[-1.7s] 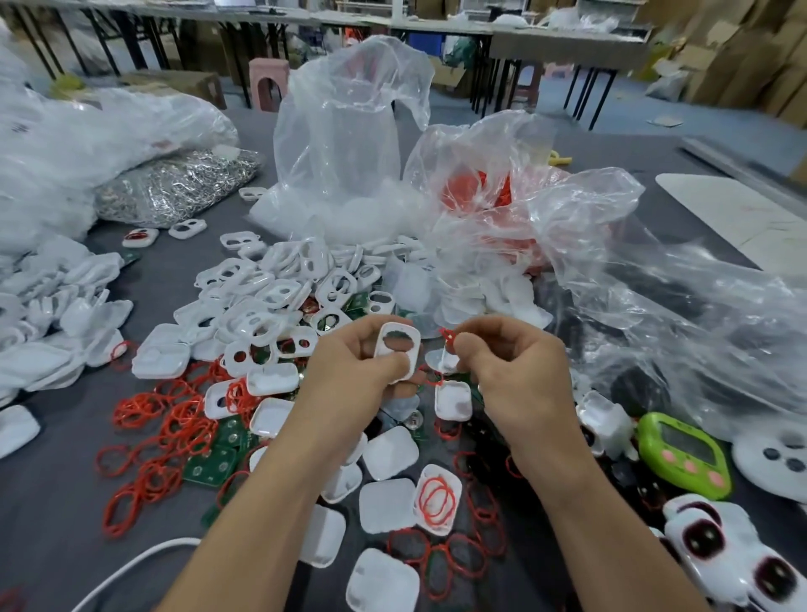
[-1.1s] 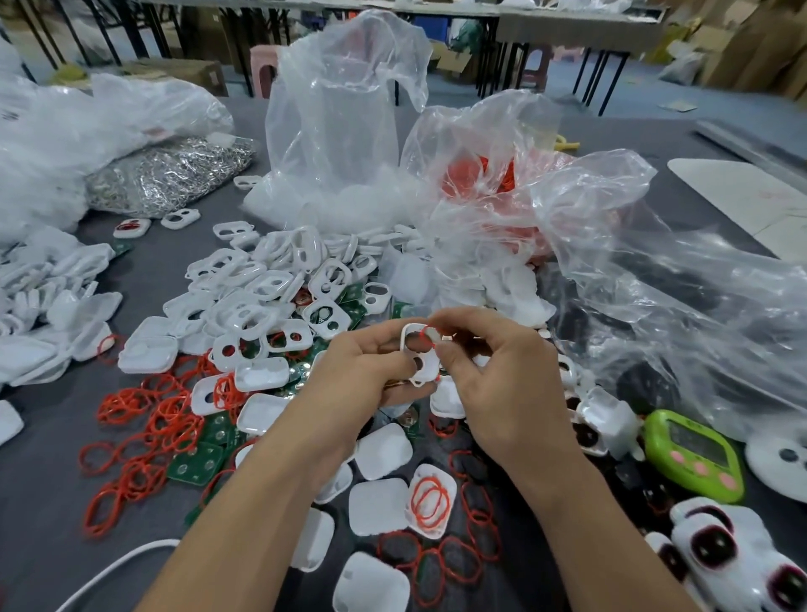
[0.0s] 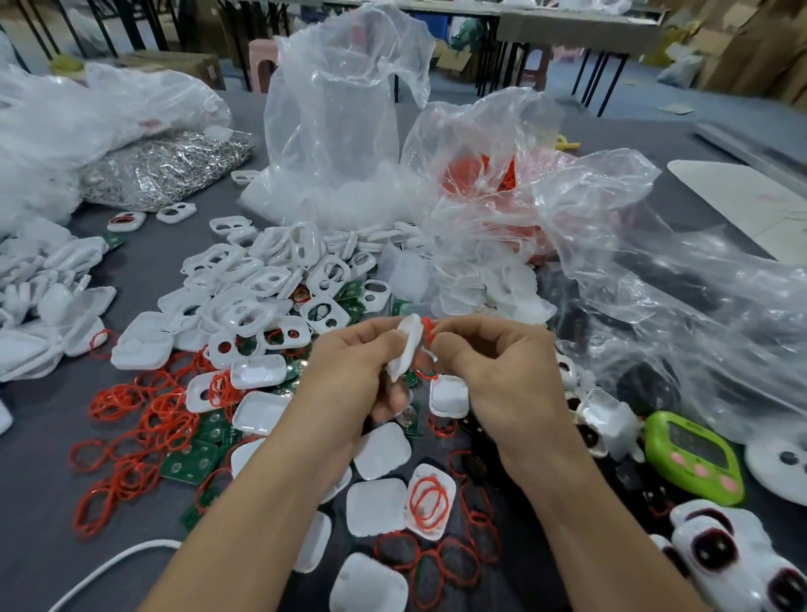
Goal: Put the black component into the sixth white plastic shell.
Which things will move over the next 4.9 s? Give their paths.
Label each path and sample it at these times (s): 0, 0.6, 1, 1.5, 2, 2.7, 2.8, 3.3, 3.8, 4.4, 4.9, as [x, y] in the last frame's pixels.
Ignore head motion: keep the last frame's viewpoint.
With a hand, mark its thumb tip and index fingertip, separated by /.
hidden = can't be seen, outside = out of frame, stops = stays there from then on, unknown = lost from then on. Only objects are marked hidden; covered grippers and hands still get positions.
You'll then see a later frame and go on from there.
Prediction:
white plastic shell: [406, 347] [423, 352] [420, 347] [427, 361] [423, 365] [432, 378] [439, 377] [424, 380] [424, 336] [436, 354] [410, 348]
red rubber ring: [427, 328] [438, 332] [445, 332] [439, 348] [435, 351] [443, 360] [448, 359] [435, 367] [437, 333] [439, 342] [411, 336]
left hand: [400, 334]/[416, 333] [423, 325]/[447, 345] [410, 320]/[440, 343] [428, 328]/[457, 347] [419, 331]/[446, 355] [443, 367]/[471, 395] [447, 367]/[476, 398] [443, 384]/[458, 405] [452, 366]/[469, 308] [429, 343]/[439, 334] [420, 347]/[420, 329]
right hand: [431, 339]/[423, 336] [433, 336]/[431, 345] [437, 348]/[446, 321] [434, 350]/[432, 329] [434, 364]/[427, 333] [431, 392]/[450, 357] [436, 385]/[437, 349] [437, 391]/[427, 355] [445, 339]/[427, 327] [458, 334]/[474, 358] [502, 373]/[492, 378]

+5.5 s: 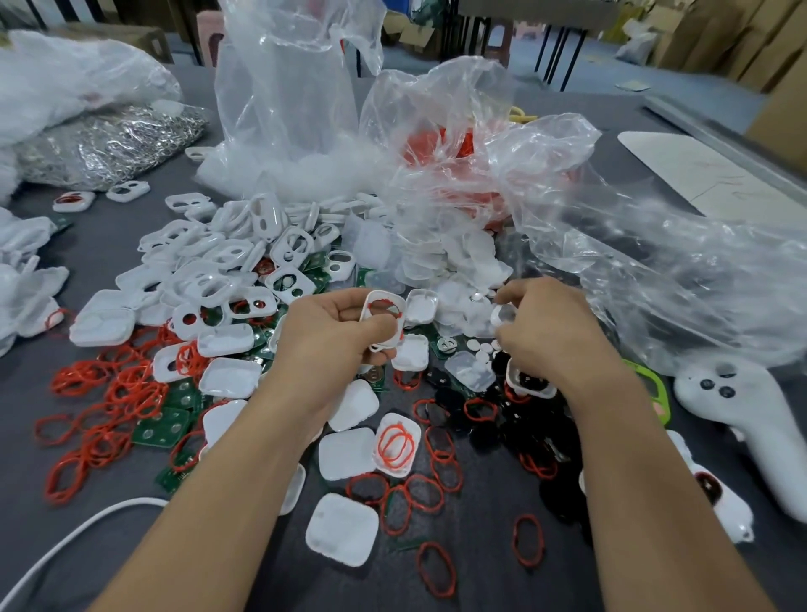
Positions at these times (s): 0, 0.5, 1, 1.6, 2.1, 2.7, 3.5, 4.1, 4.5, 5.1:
white plastic shell: [382, 321] [386, 321] [393, 324] [394, 325] [403, 325] [408, 331] [408, 307] [423, 309] [431, 308] [431, 304]
red rubber ring: [385, 308] [388, 309] [394, 313] [395, 313] hidden hidden hidden [427, 300] stops
black oval component: hidden hidden hidden hidden [415, 313] [410, 320] [419, 308] [427, 298] [435, 297] [432, 293]
left hand: [393, 326]/[397, 304] [393, 326]/[401, 305] [399, 328]/[408, 311] [402, 330]/[410, 311] [406, 334]/[427, 305] [414, 344]/[436, 314] [414, 302]/[406, 274] [407, 291]/[410, 283] [420, 287]/[420, 273] [411, 291]/[416, 269]
right hand: [517, 332]/[493, 300] [538, 314]/[507, 279] [527, 348]/[498, 332] [516, 379]/[498, 378] [423, 309]/[407, 297] [421, 316]/[409, 306] [425, 304]/[423, 294] [413, 320]/[417, 286] [429, 297]/[433, 279] [425, 295]/[435, 274]

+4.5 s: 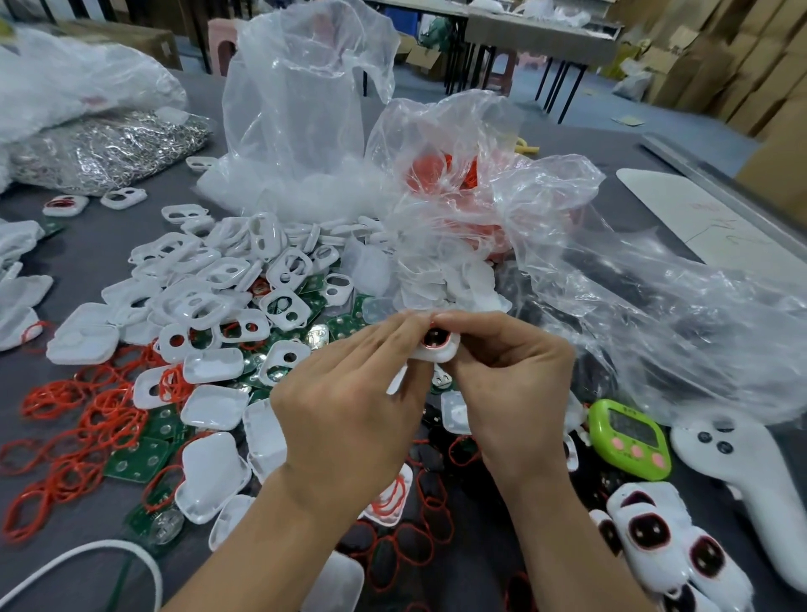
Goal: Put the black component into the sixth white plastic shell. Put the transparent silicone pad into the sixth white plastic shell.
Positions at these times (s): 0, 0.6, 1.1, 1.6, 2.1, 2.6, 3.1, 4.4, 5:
white plastic shell: [431, 348] [432, 346] [423, 336] [416, 349] [381, 355] [365, 350] [386, 365] [370, 350] [399, 363]
black oval component: [436, 337] [434, 335] [423, 336] [403, 339] [385, 342] [369, 334] [393, 350] [374, 338] [398, 351]
small white round button: hidden hidden hidden hidden hidden hidden hidden [407, 360] [398, 378]
left hand: [422, 326]/[422, 312] [413, 331]/[419, 308] [420, 330]/[424, 363] [418, 338]/[440, 328] [380, 335]/[397, 334] [372, 340]/[381, 327] [393, 353]/[412, 339] [374, 345]/[391, 323] [372, 316]/[427, 335]
right hand: [430, 335]/[435, 319] [426, 335]/[438, 315] [433, 331]/[425, 329] [421, 346]/[411, 342] [467, 329]/[463, 344] [467, 380]/[468, 384] [457, 362]/[456, 379] [411, 364]/[408, 357] [403, 364]/[399, 357]

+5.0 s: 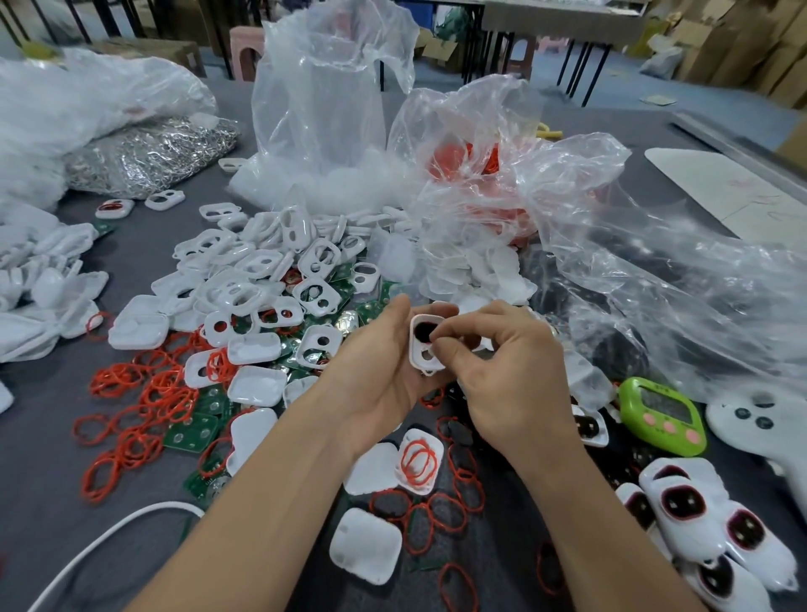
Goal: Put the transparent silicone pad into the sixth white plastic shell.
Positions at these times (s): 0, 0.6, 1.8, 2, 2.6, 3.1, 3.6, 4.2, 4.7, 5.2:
white plastic shell: [427, 343] [431, 341] [402, 331] [391, 328] [399, 336] [418, 347] [420, 348] [425, 349] [417, 347] [411, 339]
black oval component: [426, 332] [431, 328] [403, 316] [393, 313] [402, 322] [409, 332] [422, 335] [416, 335] [411, 335] [407, 328]
transparent silicone pad: hidden hidden hidden hidden [511, 277] [431, 333] [421, 343] [446, 319] [437, 326] [411, 337]
left hand: [400, 298]/[454, 316] [409, 295]/[453, 311] [415, 330]/[431, 305] [402, 321]/[419, 299] [406, 332]/[426, 311] [418, 306]/[450, 317] [403, 307]/[445, 317] [439, 325]/[458, 325] [383, 285]/[439, 307] [367, 279]/[440, 296]
right hand: [432, 343]/[428, 336] [430, 344]/[433, 337] [469, 314]/[471, 298] [467, 302]/[467, 298] [502, 275]/[506, 265] [450, 321]/[442, 313] [433, 332]/[429, 334] [436, 325]/[442, 343] [445, 314]/[448, 316] [421, 322]/[432, 343]

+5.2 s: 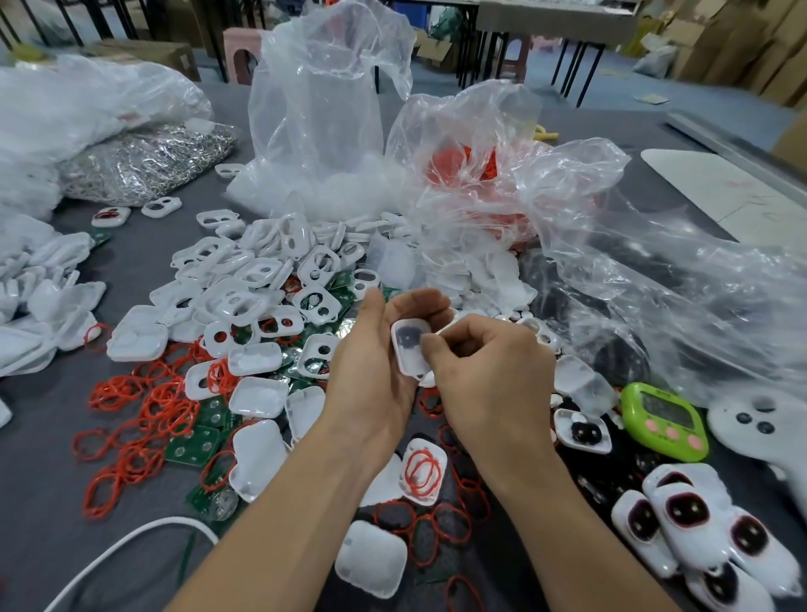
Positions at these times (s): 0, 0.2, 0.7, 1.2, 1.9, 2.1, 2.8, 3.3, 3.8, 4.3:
white plastic shell: [412, 348] [411, 348] [408, 350] [411, 349] [431, 334] [430, 335] [412, 336] [411, 335] [405, 336] [405, 338]
black oval component: [409, 337] [405, 337] [404, 339] [407, 337] [431, 323] [430, 324] [412, 323] stops
transparent silicone pad: [412, 346] [411, 345] [408, 347] [411, 347] [431, 331] [430, 332] [412, 334] [411, 334] [405, 334] [405, 336]
green circuit board with battery: hidden hidden hidden hidden hidden hidden [448, 361] [448, 361] [448, 357] [471, 343]
left hand: [367, 288]/[442, 305] [364, 289]/[435, 303] [365, 289]/[435, 303] [413, 312]/[439, 298] [427, 346]/[444, 312] [427, 342]/[442, 313] [412, 336]/[429, 318] [411, 336]/[425, 313] [406, 332]/[422, 309] [407, 327]/[420, 307]
right hand: [423, 331]/[434, 352] [426, 323]/[433, 344] [416, 332]/[426, 351] [445, 314]/[454, 351] [441, 321]/[451, 355] [432, 325]/[448, 355] [521, 298]/[507, 327] [463, 355]/[446, 341] [438, 361]/[445, 338] [471, 350]/[469, 332]

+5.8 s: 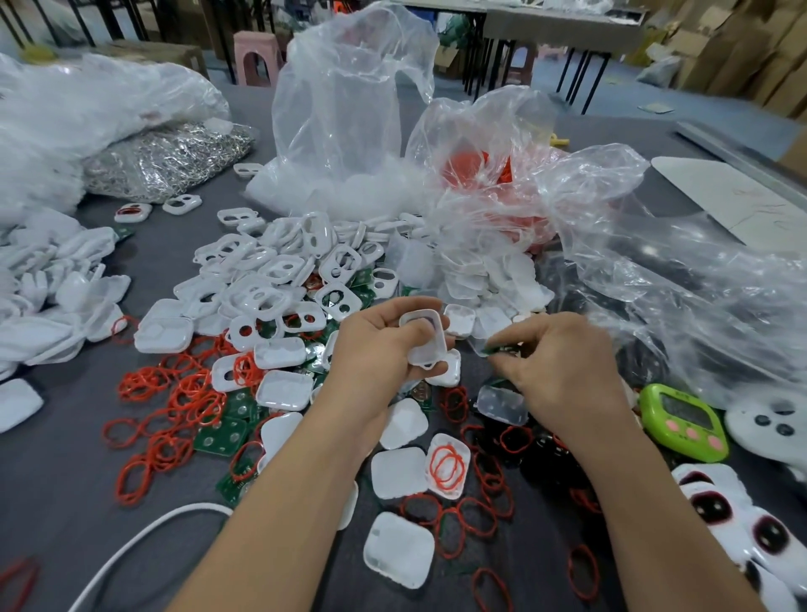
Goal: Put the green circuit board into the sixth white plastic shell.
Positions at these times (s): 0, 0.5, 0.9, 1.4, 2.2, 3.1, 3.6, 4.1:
white plastic shell: [424, 338] [429, 338] [435, 341] [430, 340] [457, 339] [459, 346] stops
transparent silicone pad: [424, 337] [429, 337] [435, 340] [430, 339] [457, 337] [456, 349] [460, 350] [462, 353]
green circuit board with battery: [504, 350] [510, 348] [482, 373] [503, 330] [504, 327] [471, 341] [466, 343] [465, 347]
left hand: [428, 331]/[443, 312] [431, 334]/[446, 314] [439, 339]/[454, 318] [438, 333]/[451, 316] [446, 380]/[469, 317] [467, 383]/[470, 321] stops
right hand: [489, 356]/[481, 345] [506, 354]/[488, 344] [508, 367]/[475, 363] [503, 339]/[485, 333] [511, 309]/[506, 304] [478, 326]/[477, 322] [474, 327]/[471, 322] [469, 328]/[471, 335]

